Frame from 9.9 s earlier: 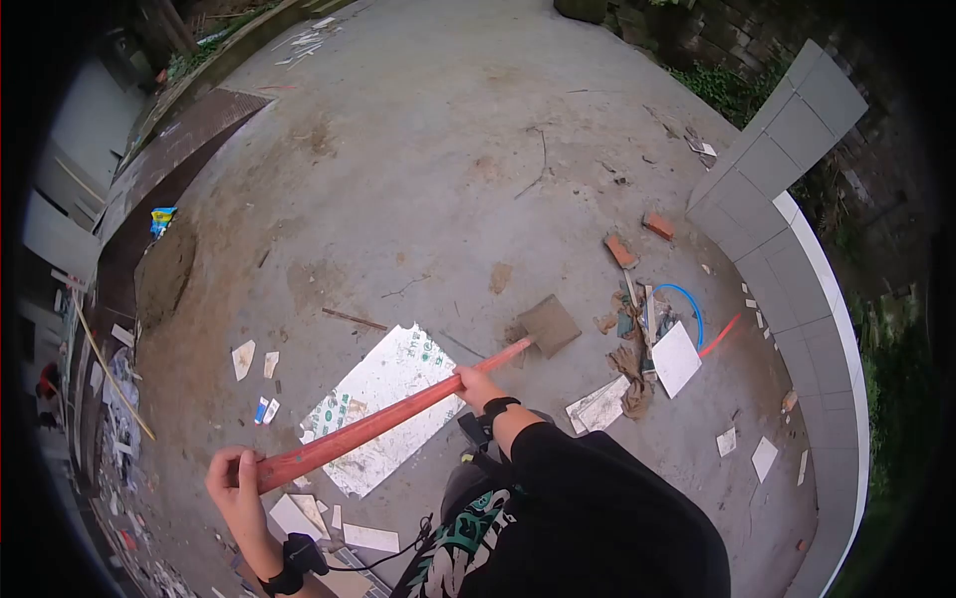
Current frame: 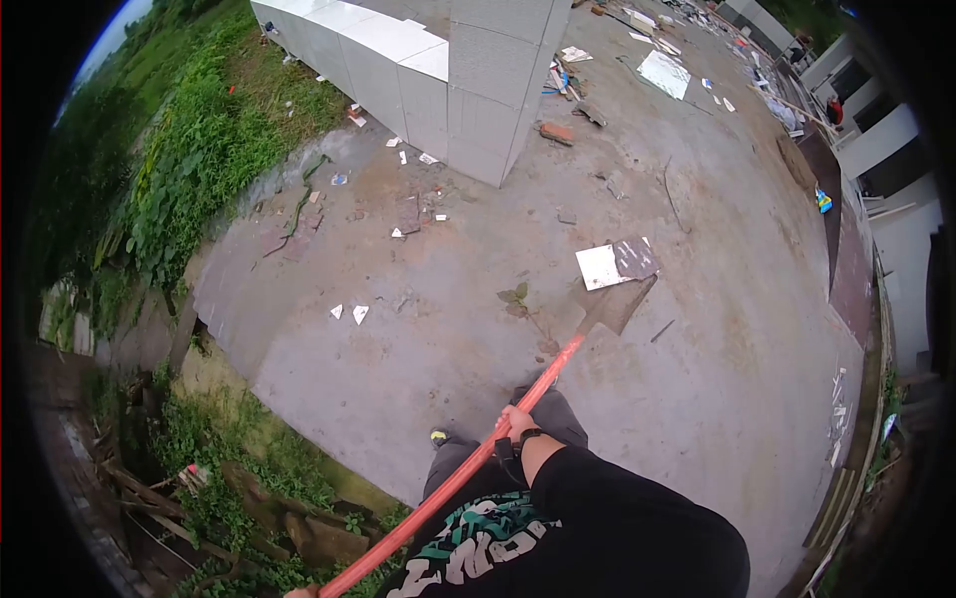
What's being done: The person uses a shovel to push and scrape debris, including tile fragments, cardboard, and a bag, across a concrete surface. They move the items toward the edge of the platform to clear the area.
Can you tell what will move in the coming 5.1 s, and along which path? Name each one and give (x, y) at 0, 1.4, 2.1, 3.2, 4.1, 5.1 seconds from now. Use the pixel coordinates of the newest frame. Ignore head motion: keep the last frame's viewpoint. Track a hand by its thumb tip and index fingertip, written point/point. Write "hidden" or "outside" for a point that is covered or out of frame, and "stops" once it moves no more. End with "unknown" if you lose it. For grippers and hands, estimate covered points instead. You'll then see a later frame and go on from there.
shovel with red handle: (520, 411) (748, 183) (713, 76) outside outside hidden
white square tile fragment: (597, 268) (799, 185) (762, 78) outside outside outside
brown tile fragment with white streaks: (636, 259) (813, 194) (772, 81) outside outside hidden
left hand: (335, 594)/(323, 589) (673, 95)/(666, 94) (656, 21)/(654, 22) outside outside unknown
right hand: (513, 404)/(515, 407) (727, 200)/(728, 200) (721, 107)/(721, 107) outside outside unknown

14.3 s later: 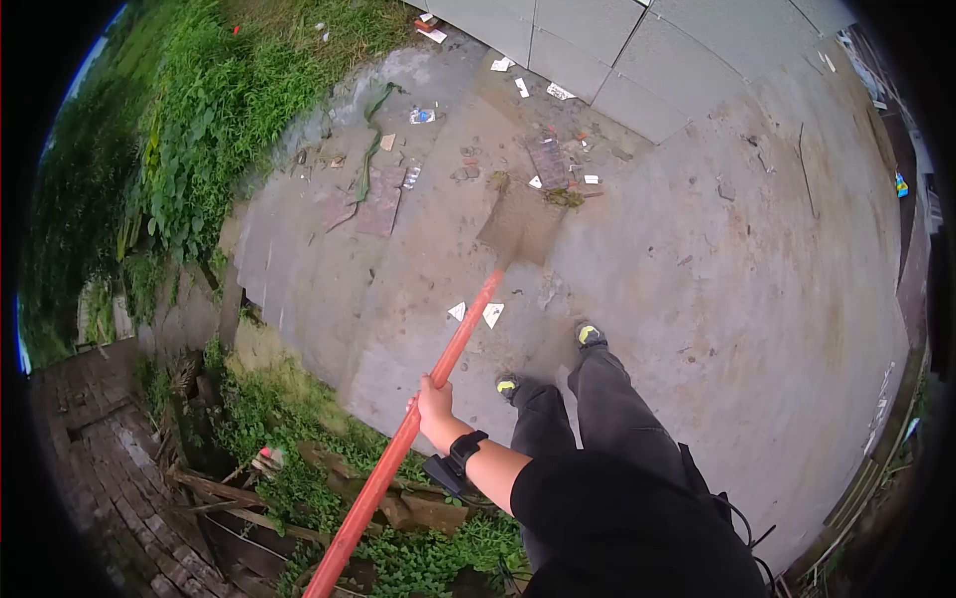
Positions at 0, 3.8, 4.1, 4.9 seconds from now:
shovel with red handle: hidden (760, 449) (817, 430) (901, 240)
narrow brown tile fragment with mossy scraps: (548, 164) (817, 424) (824, 446) (906, 361)

